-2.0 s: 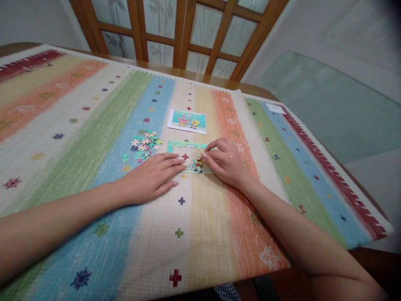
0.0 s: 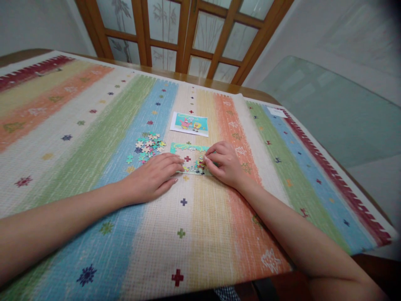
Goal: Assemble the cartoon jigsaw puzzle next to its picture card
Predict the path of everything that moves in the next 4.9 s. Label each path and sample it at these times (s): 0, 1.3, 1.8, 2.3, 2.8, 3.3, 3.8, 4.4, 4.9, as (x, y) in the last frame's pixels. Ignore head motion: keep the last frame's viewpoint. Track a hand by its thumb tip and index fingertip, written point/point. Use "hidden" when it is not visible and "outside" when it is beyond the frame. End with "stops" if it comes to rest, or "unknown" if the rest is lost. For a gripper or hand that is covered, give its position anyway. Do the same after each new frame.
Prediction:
yellow puzzle piece: hidden (159, 141) (185, 170) (183, 171) (184, 168) (184, 179) (205, 156) (205, 155) (205, 159)
left hand: (177, 179)/(183, 174) (163, 145)/(160, 146) (179, 172)/(185, 168) (179, 173)/(185, 166) (181, 172)/(183, 164) (186, 186)/(193, 162) (176, 177)/(190, 160) (176, 177)/(191, 163) (180, 185)/(191, 171)
right hand: (205, 158)/(205, 166) (214, 146)/(209, 155) (192, 175)/(189, 177) (186, 175)/(187, 181) (189, 170)/(188, 171) (181, 180)/(182, 181) (206, 154)/(205, 157) (208, 152)/(206, 156) (209, 164)/(204, 158)

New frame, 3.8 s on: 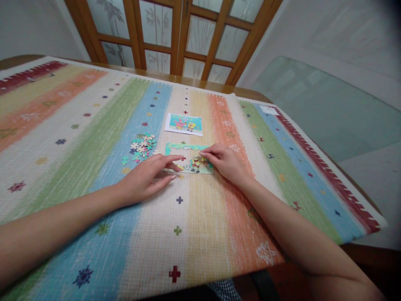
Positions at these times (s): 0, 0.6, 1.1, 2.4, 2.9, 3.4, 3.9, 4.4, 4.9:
left hand: (172, 176)/(184, 159) (172, 176)/(186, 162) (176, 184)/(186, 170) stops
right hand: (200, 153)/(200, 156) (203, 151)/(201, 155) (204, 162)/(200, 157) (207, 160)/(201, 159) (206, 159)/(199, 161) (206, 159)/(198, 156) (208, 159)/(200, 161) stops

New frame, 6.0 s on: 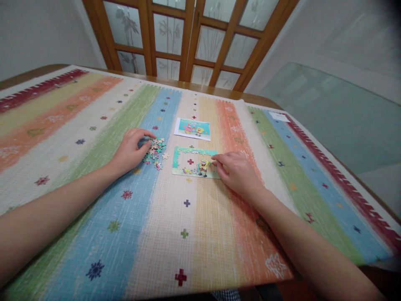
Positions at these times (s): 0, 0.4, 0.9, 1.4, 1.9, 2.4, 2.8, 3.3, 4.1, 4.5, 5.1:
left hand: (151, 142)/(154, 139) (148, 139)/(145, 140) (155, 150)/(160, 149) (151, 148)/(155, 144) (148, 146)/(155, 143) (157, 148)/(159, 143) (155, 144)/(151, 143) (149, 137)/(149, 137) (146, 156)/(138, 150) (141, 141)/(134, 146) (146, 142)/(137, 150)

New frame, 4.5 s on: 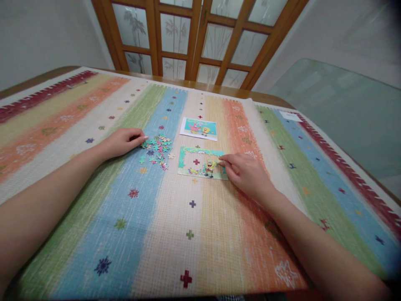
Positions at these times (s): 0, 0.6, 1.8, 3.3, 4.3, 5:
yellow and green puzzle piece: hidden hidden (173, 151) (209, 160) stops
left hand: (147, 140)/(141, 145) (152, 142)/(143, 149) (173, 153)/(168, 159) (211, 165)/(203, 170) (203, 158)/(199, 161) (205, 158)/(198, 161)
right hand: (225, 164)/(220, 162) (226, 164)/(220, 162) (226, 163)/(219, 161) (207, 156)/(211, 166) (215, 172)/(210, 172) (214, 172)/(210, 173)

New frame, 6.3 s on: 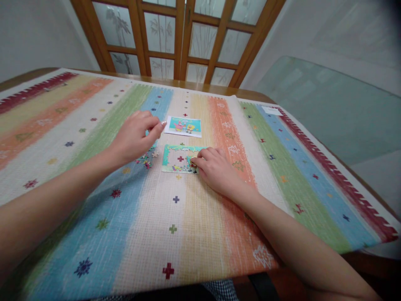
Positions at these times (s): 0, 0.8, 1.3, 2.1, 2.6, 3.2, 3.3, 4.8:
pale multicolored puzzle piece: hidden hidden hidden hidden (146, 162) (147, 161) (147, 161) (171, 180)
left hand: (164, 125)/(156, 138) (133, 155)/(133, 156) (138, 169)/(137, 159) (140, 166)/(138, 159) (140, 166)/(138, 159) (147, 165)/(148, 157) (147, 165)/(149, 157) (169, 175)/(171, 185)
right hand: (198, 165)/(193, 166) (199, 164)/(193, 163) (199, 164)/(193, 163) (219, 155)/(204, 147) (218, 154)/(207, 149) (217, 155)/(206, 151) (216, 155)/(205, 151) (171, 185)/(175, 188)

